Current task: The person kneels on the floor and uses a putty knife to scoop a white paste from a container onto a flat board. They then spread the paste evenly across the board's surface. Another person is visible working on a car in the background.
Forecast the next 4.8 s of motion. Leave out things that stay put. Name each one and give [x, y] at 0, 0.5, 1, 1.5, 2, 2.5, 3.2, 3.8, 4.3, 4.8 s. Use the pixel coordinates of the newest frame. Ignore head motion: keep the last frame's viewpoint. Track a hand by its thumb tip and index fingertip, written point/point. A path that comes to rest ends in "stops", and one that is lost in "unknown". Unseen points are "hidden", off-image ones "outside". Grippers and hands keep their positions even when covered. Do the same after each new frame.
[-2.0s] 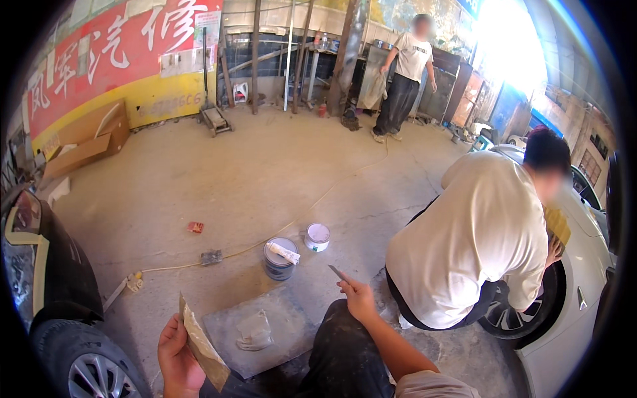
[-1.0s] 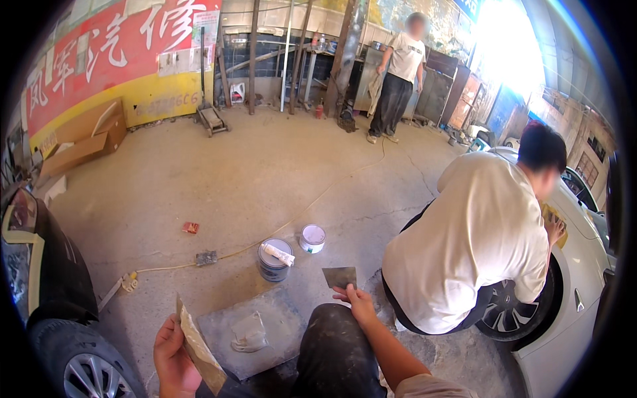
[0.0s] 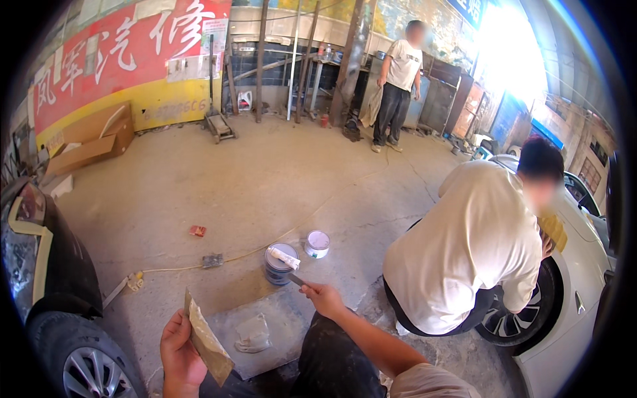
metal putty scraper with beige filler: [208, 339] [207, 340] [208, 346] [207, 346] [231, 350] [247, 358] [240, 356] [240, 357] [243, 360] [231, 360]
thin rectangular metal putty scraper: [298, 281] [302, 286] [304, 286] [305, 285] [299, 264] [277, 264] [293, 293] [298, 288] [259, 315] [283, 302]
left hand: [182, 319]/[192, 309] [183, 316]/[191, 309] [180, 321]/[193, 313] [181, 322]/[192, 310] [201, 321]/[214, 312] [222, 327]/[237, 319] [213, 325]/[229, 316] [214, 326]/[228, 317] [214, 332]/[226, 323] [206, 331]/[221, 319]
right hand: [304, 288]/[303, 285] [312, 292]/[312, 306] [315, 291]/[316, 306] [318, 290]/[316, 299] [326, 262]/[312, 270] [307, 264]/[289, 265] [314, 295]/[297, 288] [319, 287]/[306, 282] [270, 300]/[252, 305] [286, 301]/[273, 306]

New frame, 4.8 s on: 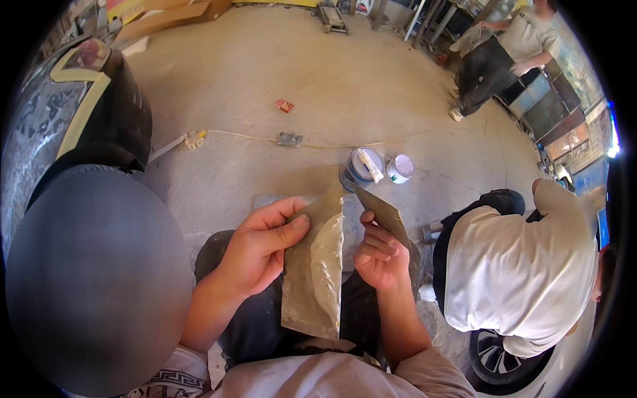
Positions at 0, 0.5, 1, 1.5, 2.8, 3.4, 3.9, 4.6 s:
metal putty scraper with beige filler: [314, 267] [323, 293] [338, 264] [358, 268] [331, 222] [332, 220] [297, 194] [305, 193]
thin rectangular metal putty scraper: [383, 215] [365, 229] [379, 210] [371, 177] [378, 207] [397, 211] [407, 203] [385, 233]
left hand: [300, 219]/[323, 209] [320, 244]/[335, 248] [316, 224]/[332, 214] [341, 230]/[356, 225] [310, 237]/[310, 208] [300, 207]/[307, 195] [271, 221]/[263, 203] [266, 207]/[271, 192]
right hand: [384, 215]/[373, 215] [362, 216]/[355, 221] [383, 193]/[378, 202] [361, 188]/[347, 187] [394, 211]/[387, 206] [421, 227]/[418, 200] [378, 222]/[385, 196] [405, 229]/[399, 221]

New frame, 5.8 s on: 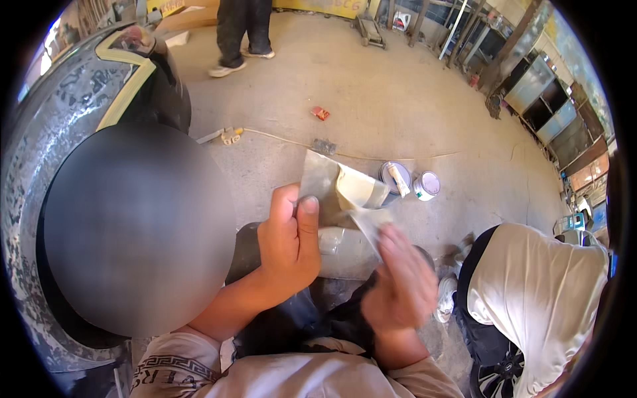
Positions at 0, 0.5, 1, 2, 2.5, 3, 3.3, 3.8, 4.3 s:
metal putty scraper with beige filler: [336, 187] [341, 186] [369, 234] [346, 212] [369, 244] [342, 201] [328, 178] [342, 191] [373, 236]
thin rectangular metal putty scraper: [372, 227] [404, 239] [451, 201] [396, 226] [414, 204] [391, 230] [351, 198] [409, 222] [442, 195]
left hand: [318, 207]/[318, 195] [311, 200]/[312, 187] [356, 234]/[354, 217] [301, 193]/[313, 190] [356, 238]/[356, 224] [301, 184]/[309, 183] [309, 197]/[308, 188] [300, 181]/[310, 183] [352, 238]/[357, 221]
right hand: [382, 250]/[385, 232] [424, 230]/[416, 229] [470, 224]/[466, 209] [401, 241]/[397, 231] [447, 202]/[439, 195] [402, 230]/[396, 212] [365, 229]/[367, 207] [418, 230]/[414, 222] [474, 201]/[467, 190]

